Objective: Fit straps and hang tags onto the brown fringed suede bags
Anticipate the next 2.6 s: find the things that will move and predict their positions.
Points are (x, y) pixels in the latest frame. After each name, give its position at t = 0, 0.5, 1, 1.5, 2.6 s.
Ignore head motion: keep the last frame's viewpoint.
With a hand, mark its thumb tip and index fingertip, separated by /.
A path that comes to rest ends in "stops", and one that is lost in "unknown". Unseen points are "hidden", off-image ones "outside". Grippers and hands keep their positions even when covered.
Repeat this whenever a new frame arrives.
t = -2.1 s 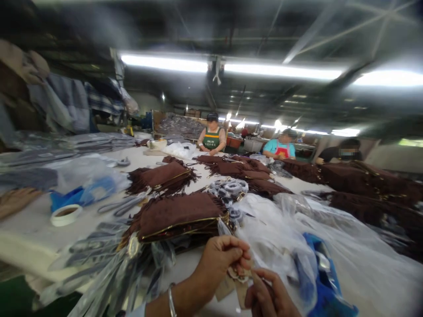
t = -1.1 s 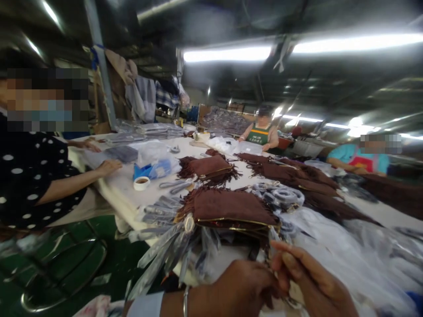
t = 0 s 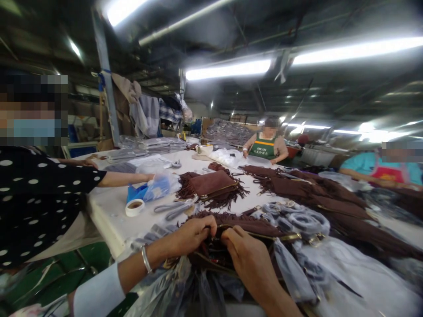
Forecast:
left hand: (208, 234)/(214, 236) (210, 242)/(220, 233) (211, 245)/(220, 236) (209, 245)/(218, 238) (211, 242)/(213, 245)
right hand: (230, 239)/(225, 245) (234, 240)/(227, 245) (229, 240)/(223, 247) (239, 245)/(227, 243) (226, 249)/(220, 252)

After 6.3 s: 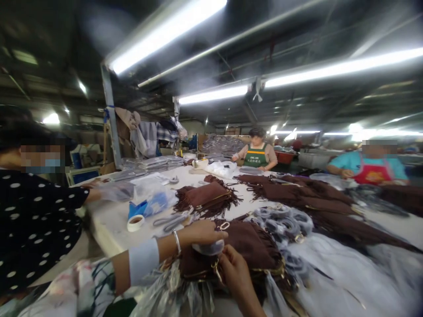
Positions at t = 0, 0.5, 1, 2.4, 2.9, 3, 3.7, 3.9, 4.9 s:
coiled strap in plastic wrap: (209, 246) (197, 253) (186, 237) (189, 241) stops
left hand: (226, 235)/(217, 234) (213, 241)/(215, 241) (214, 247)/(212, 247) (215, 239)/(216, 243) (215, 247)/(218, 250) (215, 248)/(218, 250) (215, 249)/(218, 254) (215, 250)/(217, 255) (218, 256)/(219, 257)
right hand: (216, 250)/(219, 261) (217, 250)/(217, 260) (217, 253)/(217, 262) (218, 263)/(214, 252) (220, 252)/(221, 255) (220, 254)/(221, 254) (223, 256)/(224, 259) (222, 255)/(223, 258) (223, 258)/(224, 262)

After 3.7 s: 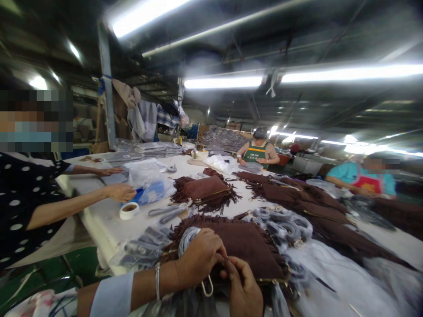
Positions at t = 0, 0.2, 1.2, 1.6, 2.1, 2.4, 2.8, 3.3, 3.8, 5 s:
brown fringed suede bag: (235, 245) (235, 245) (235, 245) (235, 245) (235, 245) (235, 245) (235, 245) (235, 245) (235, 245) (226, 239)
coiled strap in plastic wrap: (190, 241) (190, 241) (192, 243) (192, 243) (193, 243) (193, 245) (192, 246) (194, 247) (196, 277) (212, 311)
left hand: (220, 253)/(224, 259) (221, 254)/(223, 259) (223, 260)/(224, 262) (224, 261)/(225, 262) (224, 264)/(224, 265) (224, 264)/(224, 266) (225, 265)/(224, 266) (224, 265)/(225, 266) (195, 258)/(199, 253) (205, 251)/(203, 255)
right hand: (230, 261)/(228, 262) (229, 261)/(227, 262) (230, 265)/(228, 266) (231, 264)/(228, 269) (225, 264)/(227, 270) (225, 264)/(231, 272) (225, 265)/(230, 274) (225, 265)/(230, 271) (203, 306)/(219, 268) outside/(221, 312)

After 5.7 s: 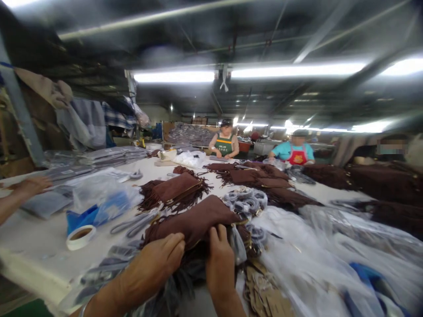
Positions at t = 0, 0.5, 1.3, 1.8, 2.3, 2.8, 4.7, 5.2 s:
brown fringed suede bag: (195, 220) (195, 225) (196, 228) (191, 248) (194, 252) (203, 247) (196, 249) (190, 241)
left hand: (178, 251)/(186, 249) (178, 259)/(185, 246) (197, 246)/(194, 246) (222, 237)/(234, 228) (230, 226)/(229, 230) (238, 228)/(236, 229) (241, 219)/(237, 223) (153, 309)/(159, 300)
right hand: (218, 242)/(208, 231) (221, 252)/(210, 243) (223, 230)/(216, 226) (244, 234)/(245, 236) (239, 236)/(239, 242) (245, 234)/(245, 233) (185, 308)/(185, 295) (215, 248)/(212, 241)

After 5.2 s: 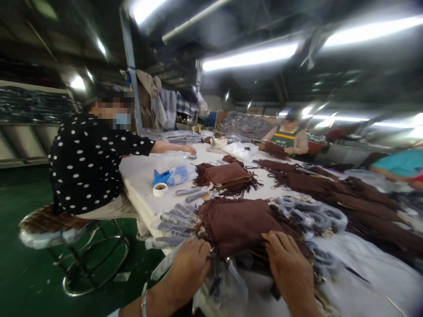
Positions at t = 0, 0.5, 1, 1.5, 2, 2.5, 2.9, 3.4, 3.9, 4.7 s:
brown fringed suede bag: (239, 225) (239, 224) (246, 226) (238, 210) (223, 178) stops
left hand: (205, 261)/(209, 258) (202, 253)/(204, 256) (210, 271)/(214, 266) (217, 209)/(223, 208) (198, 184)/(201, 182) (221, 242)/(231, 219) (221, 233)/(232, 221) (218, 233)/(228, 222) (230, 245)/(241, 236) unknown
right hand: (267, 244)/(263, 236) (273, 250)/(270, 244) unknown

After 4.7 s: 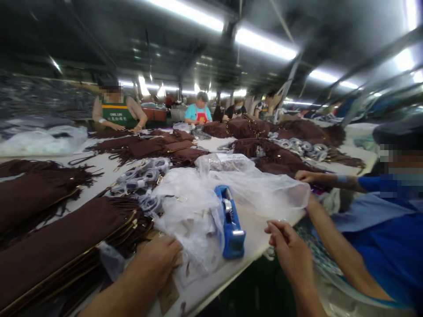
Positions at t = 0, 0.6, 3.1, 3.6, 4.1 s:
right hand: (271, 225)/(268, 227) (209, 267)/(204, 270) unknown

